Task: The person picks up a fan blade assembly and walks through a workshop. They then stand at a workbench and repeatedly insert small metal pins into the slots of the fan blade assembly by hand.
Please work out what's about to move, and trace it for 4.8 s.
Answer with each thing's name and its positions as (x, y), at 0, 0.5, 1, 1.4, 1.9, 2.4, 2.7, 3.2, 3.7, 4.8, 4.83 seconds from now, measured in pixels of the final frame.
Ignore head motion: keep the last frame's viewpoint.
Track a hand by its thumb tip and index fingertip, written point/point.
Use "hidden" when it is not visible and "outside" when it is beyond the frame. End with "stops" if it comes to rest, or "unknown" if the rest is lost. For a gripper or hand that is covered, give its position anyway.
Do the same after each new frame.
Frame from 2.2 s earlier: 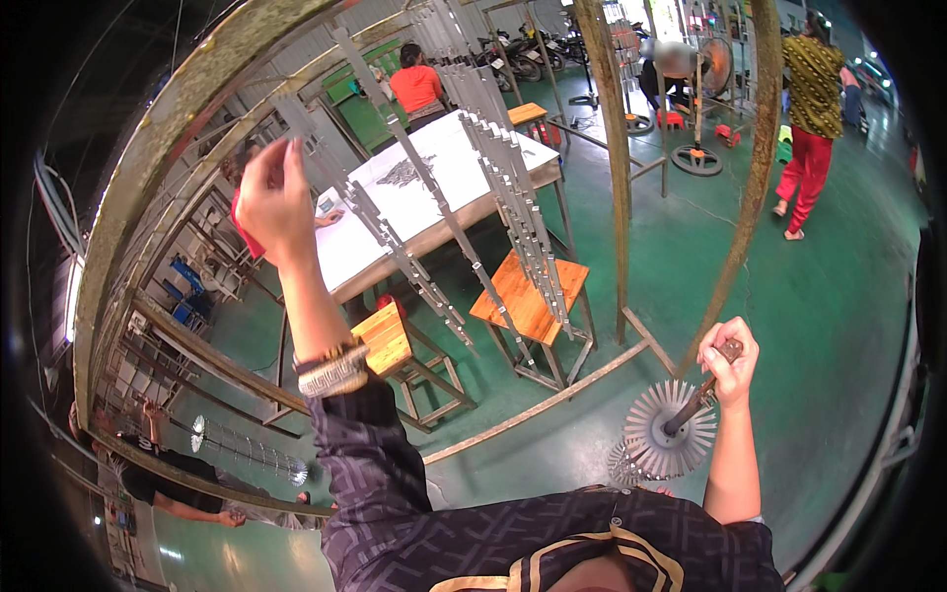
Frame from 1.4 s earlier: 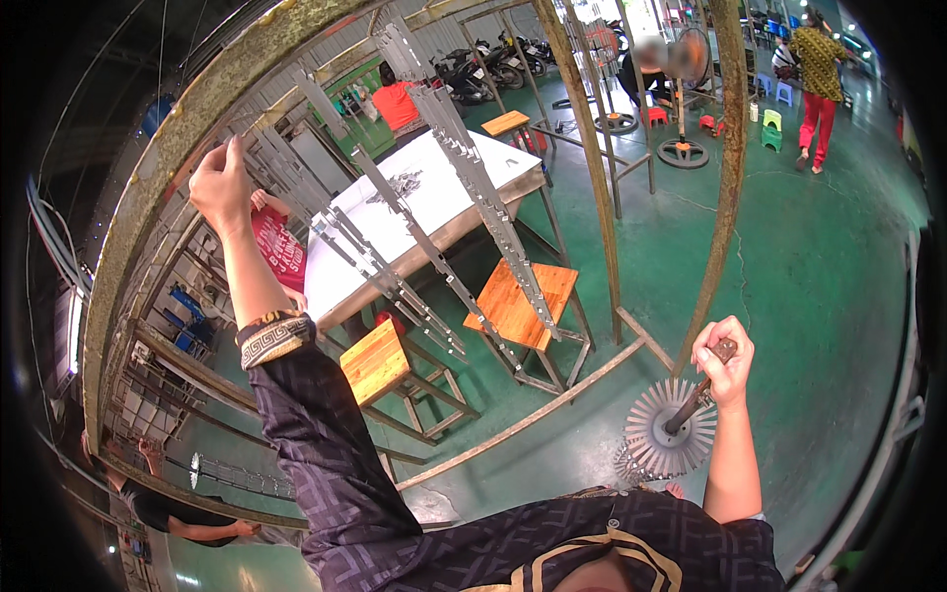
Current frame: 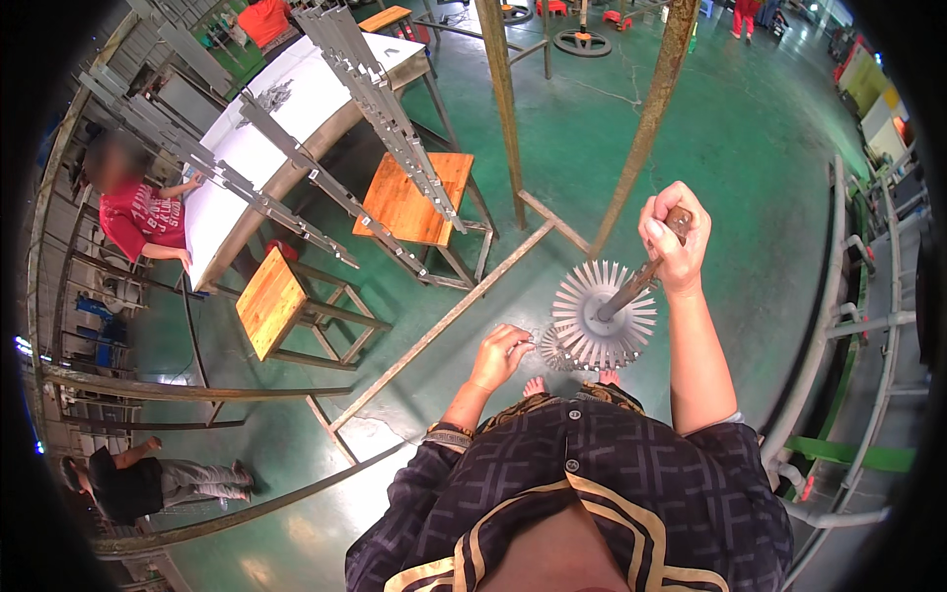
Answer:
metal rod rack with spoked discs: (604, 314) (600, 311) (598, 311) (599, 312) (607, 314) (616, 320) (620, 321) (628, 320) (633, 319) (607, 311) (605, 310)
chain of grey metal strips: (530, 345) (554, 354) (558, 354) (564, 354) hidden hidden hidden hidden hidden hidden hidden
chain of grey metal strips: hidden hidden hidden hidden hidden hidden (246, 129) (251, 146) (371, 247) (558, 358) (559, 358)
left hand: (531, 347)/(526, 339) (553, 357)/(550, 349) (553, 359)/(552, 350) (561, 356)/(560, 346) (444, 264)/(442, 260) unknown
right hand: (647, 221)/(664, 220) (666, 219)/(678, 217) (667, 216)/(676, 214) (666, 219)/(676, 217) (666, 222)/(676, 219) (657, 221)/(670, 219) (657, 221)/(670, 219) (651, 219)/(664, 220) (656, 224)/(669, 223) (673, 232)/(673, 223) (674, 232)/(673, 223)

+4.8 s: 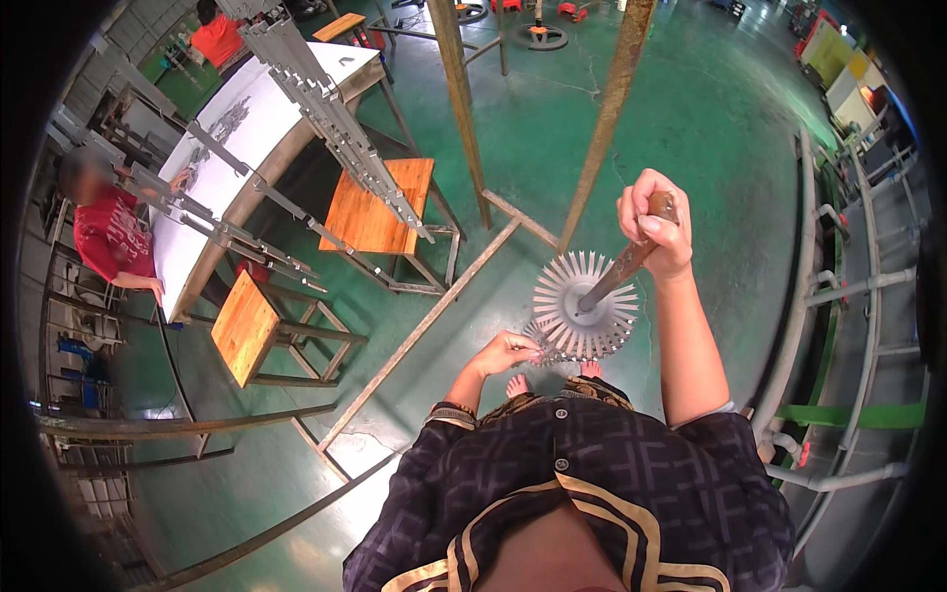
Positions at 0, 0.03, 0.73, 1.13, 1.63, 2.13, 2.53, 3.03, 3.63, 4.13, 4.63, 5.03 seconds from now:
metal rod rack with spoked discs: (584, 305) (583, 304) (580, 294) (582, 291) (591, 308) (603, 312) (601, 311) (595, 310) (591, 304) (590, 300) stops
chain of grey metal strips: (539, 352) (540, 352) (558, 349) hidden hidden hidden hidden hidden hidden hidden hidden hidden
chain of grey metal strips: (266, 188) (266, 188) (266, 188) (266, 188) (266, 188) (217, 148) (237, 167) (433, 309) (526, 347) (543, 346) (548, 345) hidden
left hand: (535, 355)/(541, 352) (537, 355)/(542, 352) (554, 351)/(557, 350) (515, 340)/(519, 330) (94, 97)/(83, 92) unknown

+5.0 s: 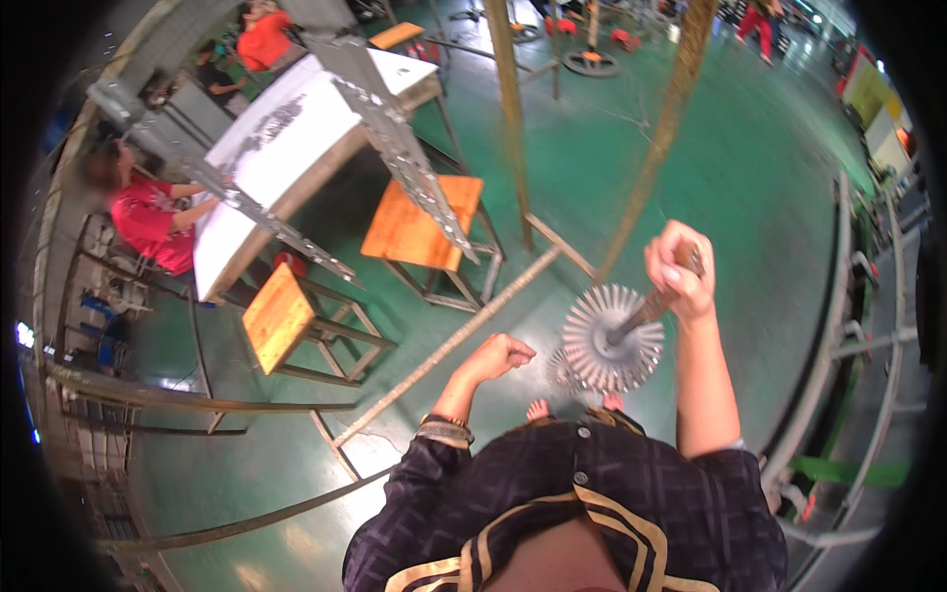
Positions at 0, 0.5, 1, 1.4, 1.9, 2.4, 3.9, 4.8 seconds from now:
metal rod rack with spoked discs: (613, 337) (616, 351) (624, 350) (622, 351) (614, 355) (618, 346) (593, 342) (662, 332)
chain of grey metal strips: hidden hidden (247, 205) (223, 221) (372, 336) (513, 357) (545, 383) hidden
left hand: (525, 359)/(532, 351) (116, 126)/(104, 131) (104, 79)/(96, 95) (93, 123)/(95, 131) (309, 273)/(303, 264) (509, 347)/(505, 337) (545, 390)/(544, 379) (498, 434)/(500, 433)
right hand: (666, 271)/(671, 263) (667, 270)/(671, 264) (667, 274)/(673, 266) (668, 270)/(672, 263) (669, 271)/(672, 266) (664, 270)/(665, 264) (650, 262)/(653, 256) (637, 270)/(649, 264)

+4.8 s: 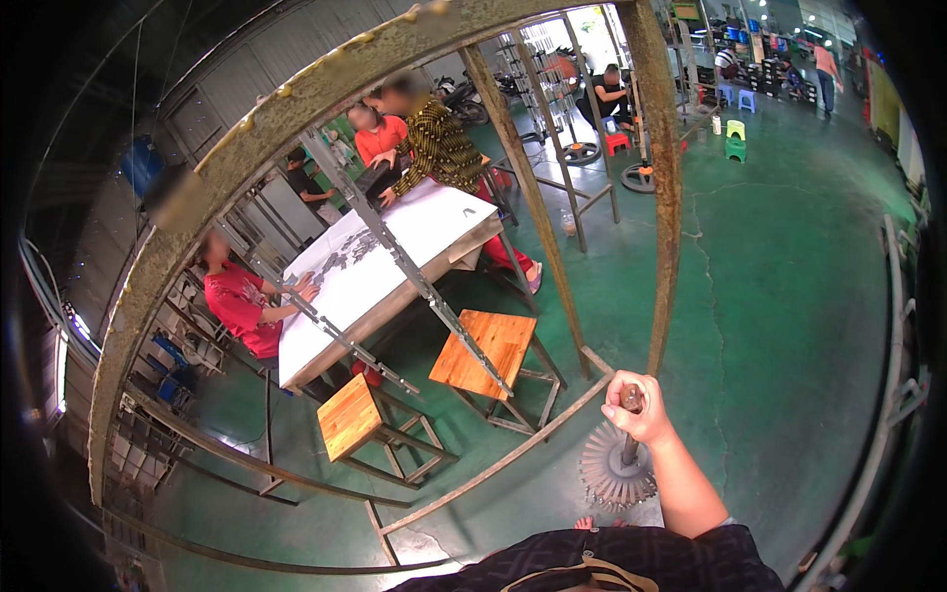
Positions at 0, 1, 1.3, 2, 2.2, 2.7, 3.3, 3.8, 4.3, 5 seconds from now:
metal rod rack with spoked discs: (626, 460) (614, 466) (607, 466) (601, 458) (599, 449) (599, 438) (599, 435) (587, 440) (592, 452) (598, 455)
chain of grey metal strips: hidden (317, 326) (314, 316) (332, 360) (398, 402) (561, 475) (598, 489) (598, 479) hidden hidden
left hand: (530, 541)/(532, 541) (237, 253)/(226, 259) (227, 214)/(216, 228) (254, 281)/(257, 279) (337, 345)/(338, 340) (541, 469)/(542, 461) (583, 485)/(585, 478) (579, 479)/(582, 471) (298, 300)/(296, 297) (227, 206)/(220, 212)
right hand: (606, 412)/(620, 406) (647, 407)/(658, 402) (638, 411)/(650, 406) (631, 403)/(646, 399) (631, 403)/(646, 401) (645, 405)/(655, 402) stops

